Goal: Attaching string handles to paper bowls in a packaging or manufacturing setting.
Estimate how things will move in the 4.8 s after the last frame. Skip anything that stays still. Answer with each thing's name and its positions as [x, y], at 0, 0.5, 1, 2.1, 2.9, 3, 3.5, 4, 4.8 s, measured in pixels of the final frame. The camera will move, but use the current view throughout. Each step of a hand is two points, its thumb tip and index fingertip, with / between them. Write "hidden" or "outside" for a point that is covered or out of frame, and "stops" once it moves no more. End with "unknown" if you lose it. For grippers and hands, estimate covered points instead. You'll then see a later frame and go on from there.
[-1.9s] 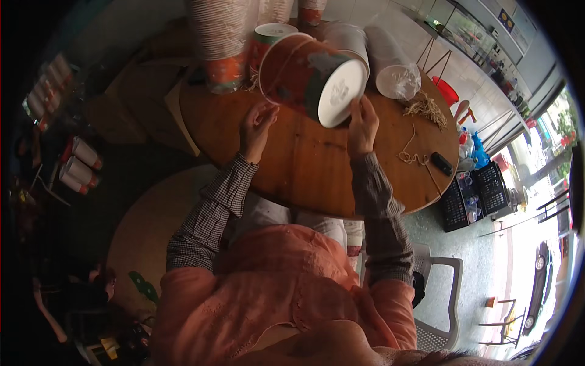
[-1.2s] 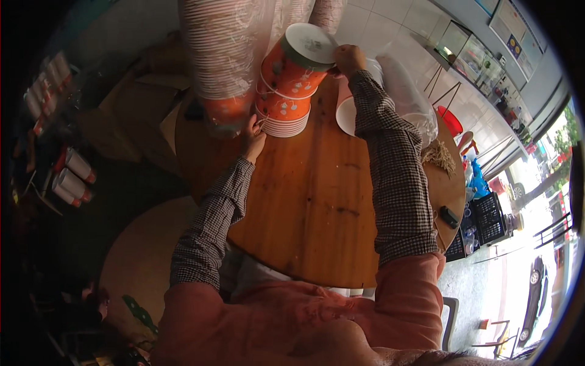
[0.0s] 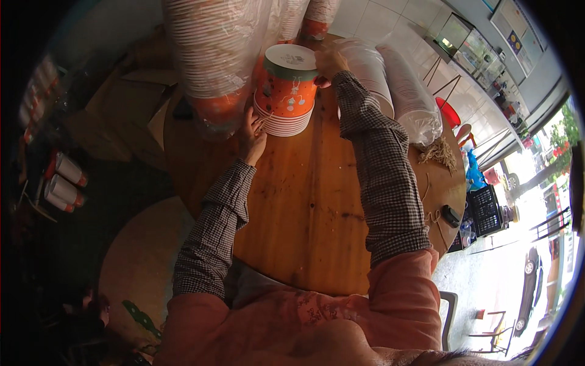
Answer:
orange paper bowl with green band: [287, 81] [300, 80] [300, 81] [310, 83] [313, 83] [305, 83] stops
orange paper bowl with green band: hidden [374, 108] [374, 108] [374, 108] [374, 108] [374, 108] [374, 108] [372, 109] [344, 143]
piece of beige twine: [426, 194] [426, 194] [426, 194] [426, 194] [426, 194] [426, 194] [426, 194] [426, 194] [435, 213]
left hand: [265, 130]/[252, 106] [271, 121]/[265, 103] [282, 120]/[264, 93] [311, 124]/[278, 96] [306, 119]/[278, 92] [293, 114]/[271, 93] [334, 152]/[338, 135] [341, 113]/[333, 106] [310, 151]/[308, 138]
right hand: [319, 54]/[319, 64] [332, 77]/[342, 66] [319, 79]/[330, 68] [323, 82]/[338, 70] [323, 88]/[334, 70] [323, 96]/[338, 72] [386, 127]/[392, 128] [382, 125]/[387, 128] [428, 180]/[432, 180]

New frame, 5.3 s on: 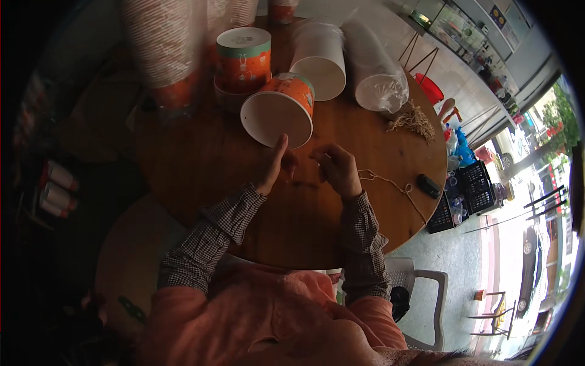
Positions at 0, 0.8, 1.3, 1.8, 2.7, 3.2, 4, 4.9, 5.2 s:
orange paper bowl with green band: [280, 111] [280, 111] [280, 111] [280, 111] [293, 110] [292, 115] [297, 115] [274, 117] [268, 117]
piece of beige twine: [362, 173] [345, 169] [342, 169] [342, 168] [352, 167] [336, 163] [336, 164] [334, 165] [330, 161]
left hand: [283, 135]/[294, 161] [296, 156]/[294, 157] [295, 156]/[293, 161] [295, 157]/[293, 155] [296, 145]/[296, 137] [280, 146]/[283, 141] [284, 155]/[284, 151] [291, 146]/[293, 142] [294, 151]/[294, 148]
right hand: [318, 154]/[315, 155] [308, 162]/[311, 160] [307, 159]/[309, 158] [306, 159]/[308, 156] [317, 140]/[315, 140] [296, 150]/[297, 149] [299, 150]/[301, 149] [300, 149]/[303, 145] [298, 150]/[301, 143]

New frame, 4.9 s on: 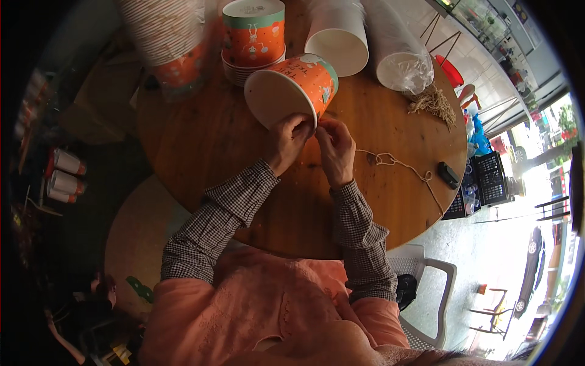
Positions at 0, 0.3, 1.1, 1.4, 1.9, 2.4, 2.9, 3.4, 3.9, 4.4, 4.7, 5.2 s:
orange paper bowl with green band: [292, 91] [285, 91] [297, 88] [300, 90] [305, 90] [306, 88] [301, 84] [300, 85] [300, 90] [303, 92] [294, 90] [300, 94]
piece of beige twine: [360, 150] [357, 145] [373, 155] [372, 155] [369, 154] [333, 137] [331, 148] [329, 146] [333, 145] [333, 143] [327, 148] [326, 159]
left hand: [310, 124]/[313, 119] [313, 130]/[313, 127] [321, 120]/[323, 114] [324, 125]/[324, 121] [334, 129]/[335, 125] [325, 132]/[324, 128] [321, 118]/[323, 119] [325, 124]/[326, 124] [326, 126]/[323, 120] [328, 125]/[328, 124] [331, 124]/[331, 122] [333, 134]/[336, 131]
right hand: [320, 127]/[324, 124] [318, 128]/[321, 121] [335, 127]/[335, 124] [336, 128]/[337, 127] [333, 139]/[331, 134] [342, 132]/[342, 126] [348, 133]/[348, 129] [338, 129]/[341, 127] [347, 127]/[350, 129] [351, 128]/[353, 126] [344, 134]/[347, 132] [343, 132]/[344, 133]

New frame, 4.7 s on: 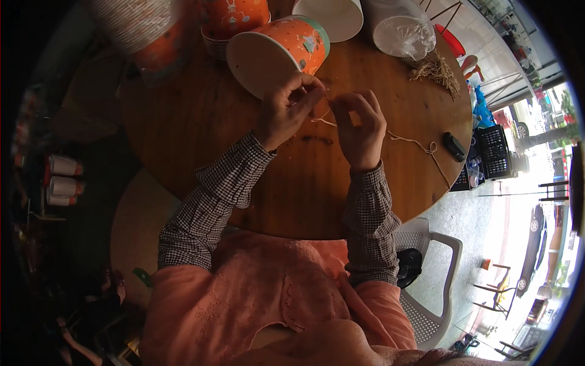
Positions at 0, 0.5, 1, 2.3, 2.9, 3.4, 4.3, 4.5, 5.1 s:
orange paper bowl with green band: [277, 56] [284, 60] stops
piece of beige twine: [320, 118] [320, 130] [318, 127] [323, 125] [322, 125] [323, 124] [318, 126] [321, 128] [321, 130]
left hand: [323, 90]/[322, 88] [326, 102]/[329, 98] [323, 92]/[324, 93] [322, 100]/[324, 93] [322, 101]/[324, 99] [321, 99]/[326, 100] [323, 103]/[328, 98] [324, 104]/[327, 100] [318, 102]/[323, 105]
right hand: [338, 101]/[341, 99] [337, 99]/[338, 101] [352, 96]/[349, 93] [331, 103]/[328, 104] [331, 101]/[331, 100] [333, 103]/[333, 101] [334, 102]/[336, 101] [334, 103]/[334, 101] [329, 104]/[327, 102]

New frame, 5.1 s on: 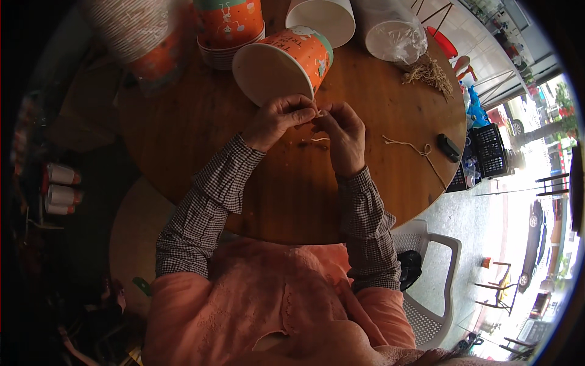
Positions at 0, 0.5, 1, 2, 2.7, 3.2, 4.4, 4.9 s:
orange paper bowl with green band: [282, 66] [279, 66] [280, 67] [274, 65] [270, 62] [272, 65] [335, 102] [263, 186]
piece of beige twine: [316, 137] [312, 141] [308, 135] [306, 127] [317, 116] [300, 106] [343, 203] [317, 209]
left hand: [313, 110]/[317, 113] [308, 102]/[314, 102] [314, 109]/[319, 108] [304, 99]/[308, 97] [303, 105]/[313, 89] [298, 114]/[304, 115] [300, 119]/[298, 106] [248, 137]/[253, 111]
right hand: [323, 112]/[321, 110] [316, 114]/[315, 111] [323, 114]/[324, 105] [323, 110]/[320, 111] [328, 110]/[329, 114] [310, 120]/[315, 117] [383, 249]/[376, 241] [385, 202]/[377, 204]

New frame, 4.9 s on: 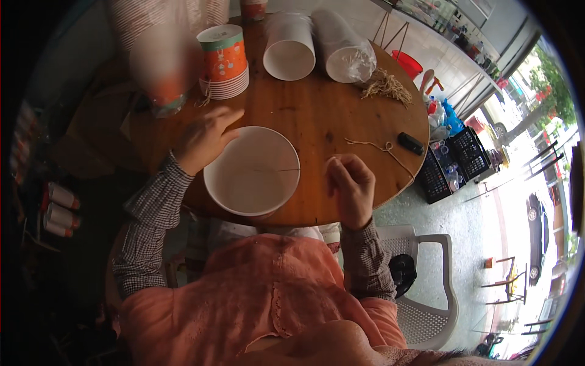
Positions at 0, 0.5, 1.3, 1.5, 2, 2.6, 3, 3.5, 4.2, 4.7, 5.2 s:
piece of beige twine: [289, 170] [299, 163] [298, 199] [298, 203] [295, 202] [284, 222] [303, 138] [273, 185] [271, 186] [273, 183] [269, 197]
left hand: [240, 129]/[244, 112] [292, 171]/[295, 168] [294, 197]/[288, 195] [295, 194]/[284, 202] [289, 201]/[284, 203] [276, 224]/[283, 223] [274, 205]/[276, 194] [270, 190]/[270, 176] [268, 193]/[269, 174] [270, 194]/[273, 176] [267, 199]/[268, 190]
right hand: [339, 160]/[333, 163] [318, 163]/[313, 168] [315, 202]/[314, 204] [313, 204]/[312, 205] [300, 206]/[302, 201] [291, 220]/[286, 221] [368, 150]/[366, 149] [285, 187]/[287, 187] [280, 188]/[284, 189] [283, 186]/[286, 186] [280, 198]/[285, 193]

